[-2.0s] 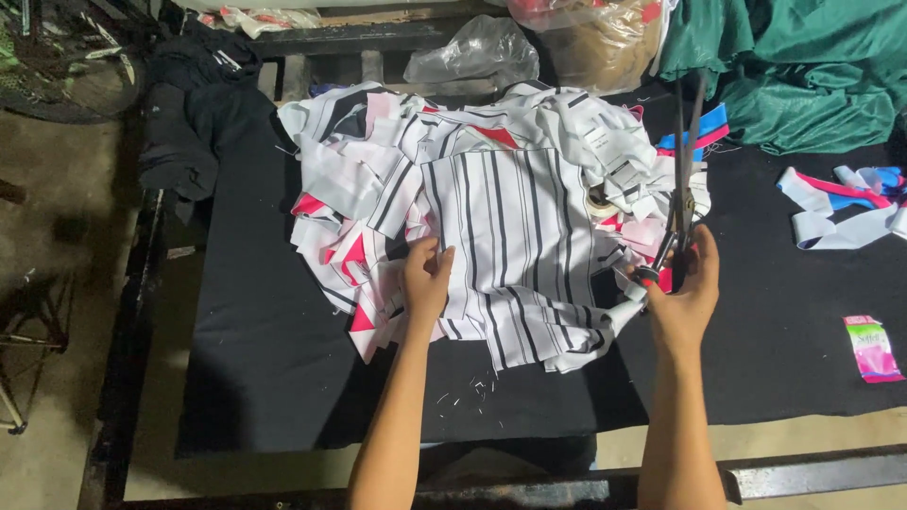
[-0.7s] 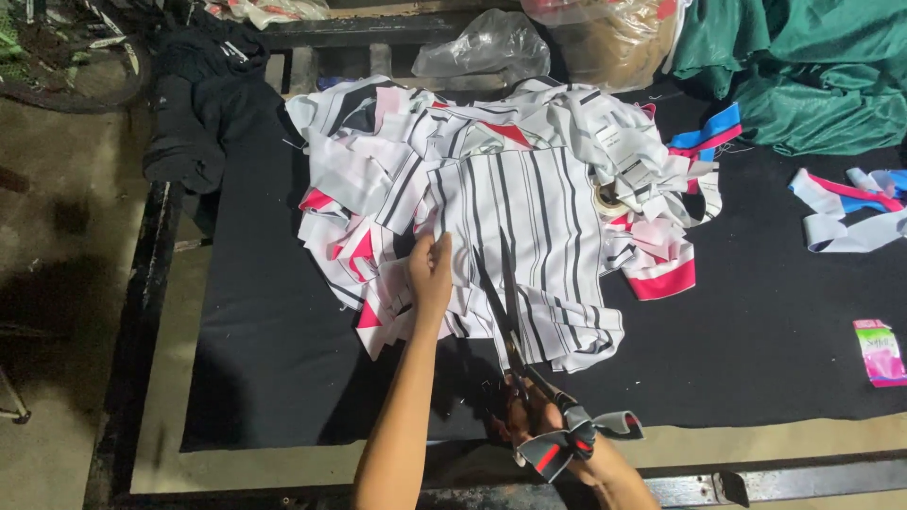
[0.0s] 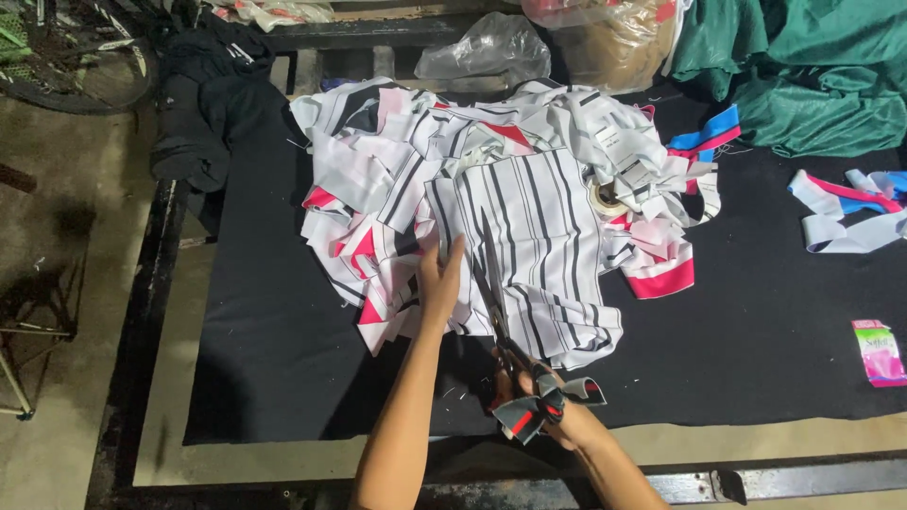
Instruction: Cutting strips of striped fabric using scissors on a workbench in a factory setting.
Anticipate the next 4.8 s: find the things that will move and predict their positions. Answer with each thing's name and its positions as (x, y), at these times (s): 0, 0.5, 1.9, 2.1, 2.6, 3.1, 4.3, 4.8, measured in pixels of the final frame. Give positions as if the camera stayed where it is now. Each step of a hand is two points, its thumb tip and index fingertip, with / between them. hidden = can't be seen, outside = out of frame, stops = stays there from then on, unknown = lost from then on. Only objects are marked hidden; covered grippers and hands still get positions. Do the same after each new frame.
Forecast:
large tailor's scissors: (503, 329) (491, 296) (485, 288) (484, 288) (485, 287) (486, 288) (486, 288) (542, 330)
left hand: (461, 238)/(449, 269) (458, 246)/(458, 241) (456, 245)/(449, 227) (456, 245)/(448, 226) (454, 248)/(445, 228) (456, 251)/(444, 230) (459, 253)/(446, 234) (444, 245)/(446, 260)
right hand: (524, 378)/(515, 360) (488, 342)/(491, 315) (480, 320)/(476, 331) (479, 322)/(476, 336) (485, 326)/(484, 336) (483, 330)/(479, 319) (487, 333)/(483, 319) (563, 371)/(543, 351)

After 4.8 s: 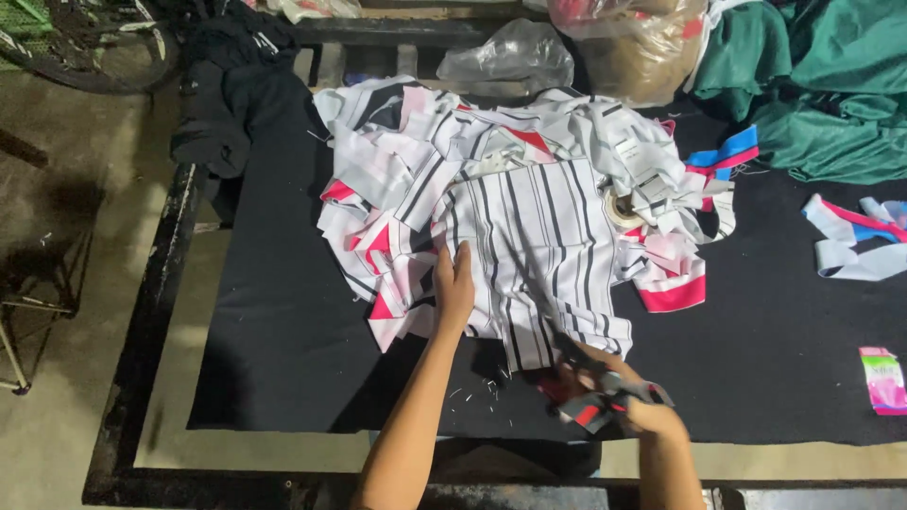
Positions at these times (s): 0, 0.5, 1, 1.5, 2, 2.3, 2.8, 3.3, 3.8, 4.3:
large tailor's scissors: (560, 337) (644, 244) (630, 222) (628, 225) (640, 232) stops
white black-striped fabric panel: (536, 258) (533, 264) (534, 260) (540, 262) (535, 258) (538, 260) (542, 261) (544, 264) (588, 341) (583, 216)
left hand: (463, 246)/(464, 261) (475, 248)/(467, 242) (482, 250)/(469, 245) (487, 250)/(467, 246) (492, 247)/(478, 237) (490, 247)/(475, 236) (493, 253)/(475, 228) (503, 259)/(478, 226) (494, 274)/(495, 272) (493, 201)/(480, 167)
right hand: (577, 379)/(556, 357) (634, 301)/(655, 268) (637, 291)/(655, 247) (642, 283)/(658, 263) (579, 303)/(598, 282) (594, 298)/(600, 292) (606, 280)/(603, 280) (611, 289)/(611, 264) (678, 349)/(636, 280) (676, 242)/(667, 188)

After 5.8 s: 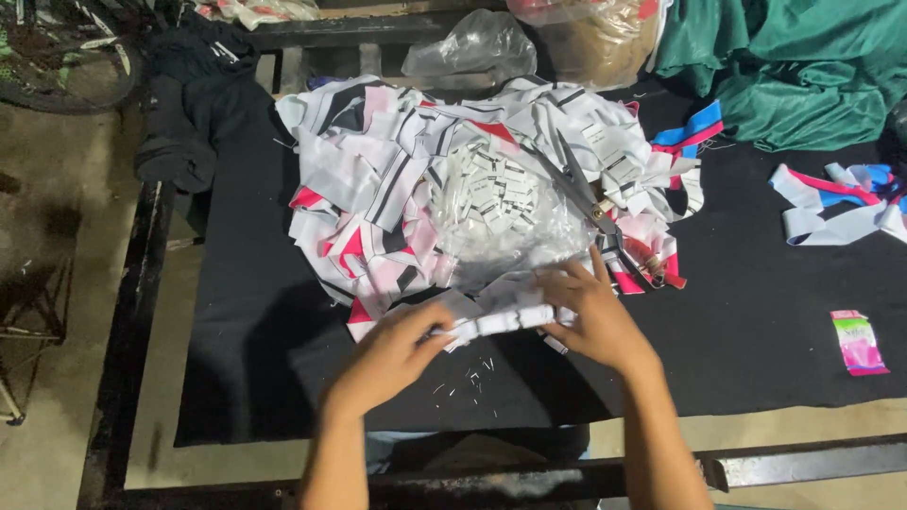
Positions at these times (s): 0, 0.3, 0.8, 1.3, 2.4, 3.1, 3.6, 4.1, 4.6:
large tailor's scissors: (599, 215) (599, 215) (599, 214) (598, 213) (636, 198) (526, 323) (477, 327) (469, 283) (465, 273)
white black-striped fabric panel: (499, 305) (507, 348) (490, 240) (506, 230) (481, 242) (477, 242) (475, 251) (493, 266) (495, 268)
left hand: (446, 336)/(455, 330) (375, 374)/(375, 369) (404, 191)/(363, 146) (427, 216)/(413, 207) (414, 233)/(413, 237) (389, 225)/(385, 223) (398, 229)/(392, 227) (421, 246)/(425, 229) (422, 246)/(432, 231)
right hand: (536, 326)/(541, 310) (626, 372)/(627, 371) (562, 166)/(591, 151) (613, 269)/(628, 239) (615, 273)/(647, 222) (548, 371)/(528, 364) (498, 380)/(485, 375) (473, 334)/(463, 312) (462, 321)/(455, 316)

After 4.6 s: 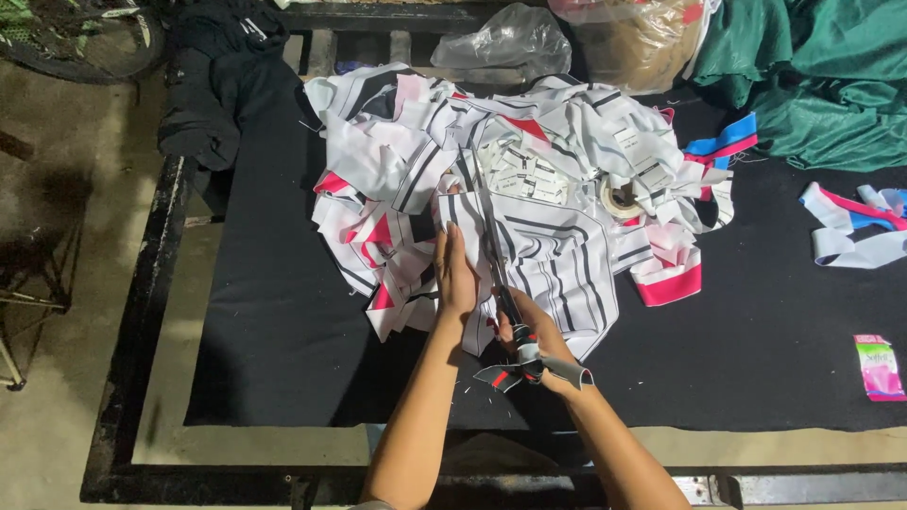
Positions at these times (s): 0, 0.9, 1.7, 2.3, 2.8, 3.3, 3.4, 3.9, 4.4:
large tailor's scissors: (499, 272) (495, 272) (495, 274) (494, 273) (500, 271) (614, 218) (619, 219) (617, 247) (616, 252)
long narrow striped fabric strip: hidden hidden hidden hidden (457, 218) (465, 219) (483, 230) (519, 263) (552, 281)
left hand: (451, 241)/(460, 226) (450, 239)/(449, 223) (449, 241)/(446, 224) (448, 241)/(448, 227) (452, 223)/(455, 201) (471, 231)/(477, 214) (493, 240)/(497, 233) (525, 249)/(531, 235) (549, 275)/(562, 242)
right hand: (494, 320)/(485, 315) (491, 324)/(483, 308) (487, 321)/(484, 303) (483, 324)/(482, 306) (495, 328)/(491, 320) (607, 276)/(630, 241) (607, 277)/(633, 245) (613, 317)/(648, 254) (549, 310)/(574, 251)

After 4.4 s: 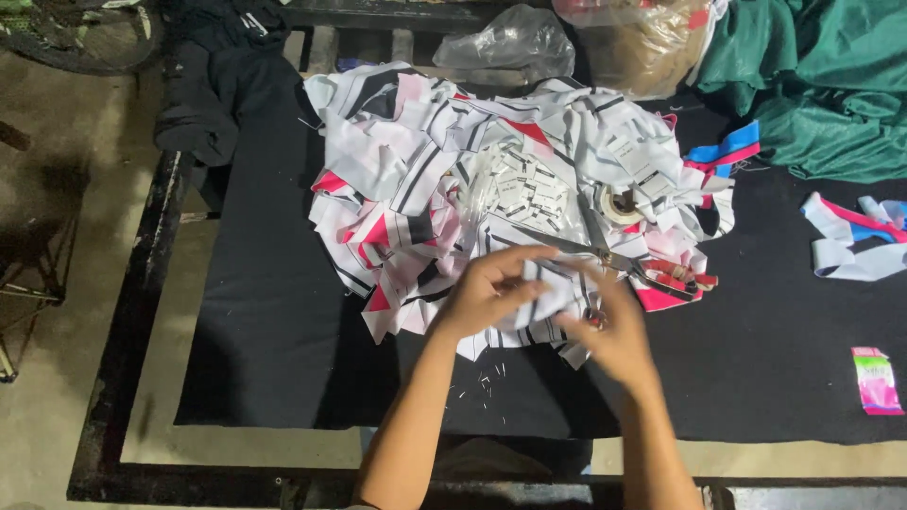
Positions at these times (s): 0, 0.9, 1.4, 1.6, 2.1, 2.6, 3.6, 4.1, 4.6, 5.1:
white black-striped fabric panel: (524, 323) (524, 323) (524, 323) (524, 323) (511, 288) (502, 292) (517, 297) (520, 302) (523, 297) (525, 304)
long narrow striped fabric strip: (550, 288) (465, 150) (503, 104) (517, 126) stops
left hand: (548, 283)/(561, 250) (329, 70)/(323, 66) (369, 66)/(356, 55) (394, 133)/(378, 114) (493, 273)/(481, 268) (466, 257)/(470, 259) (457, 257)/(457, 271) (482, 259)/(475, 247) (485, 272)/(477, 249) (481, 276)/(484, 254)
right hand: (546, 317)/(573, 258) (625, 225)/(607, 204) (644, 119)/(641, 126) (662, 124)/(697, 89) (516, 306)/(525, 267) (510, 292)/(517, 289) (573, 270)/(569, 274) (571, 270)/(566, 255) (599, 267)/(591, 271) (599, 265)/(590, 272)

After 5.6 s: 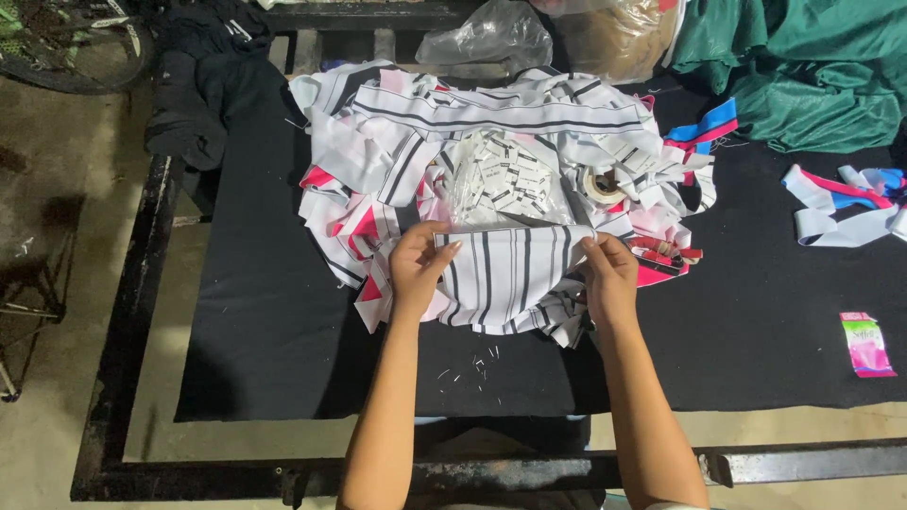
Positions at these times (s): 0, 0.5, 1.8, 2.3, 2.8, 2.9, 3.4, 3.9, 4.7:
white black-striped fabric panel: (507, 276) (502, 277) (571, 372) (525, 269) (508, 214) (505, 216) (505, 217) (504, 218) (507, 275)
left hand: (460, 245)/(446, 225) (450, 237)/(433, 223) (422, 402)/(433, 385) (444, 169)/(438, 162) (461, 158)/(443, 133) (454, 221)/(442, 210) (462, 317)/(449, 330) (469, 322)/(459, 323) (490, 412)/(499, 420)
right hand: (585, 240)/(578, 244) (583, 238)/(575, 238) (735, 362)/(728, 370) (647, 152)/(643, 180) (559, 174)/(574, 144) (564, 230)/(566, 208) (565, 321)/(570, 308) (567, 305)/(571, 302) (559, 349)/(553, 335)

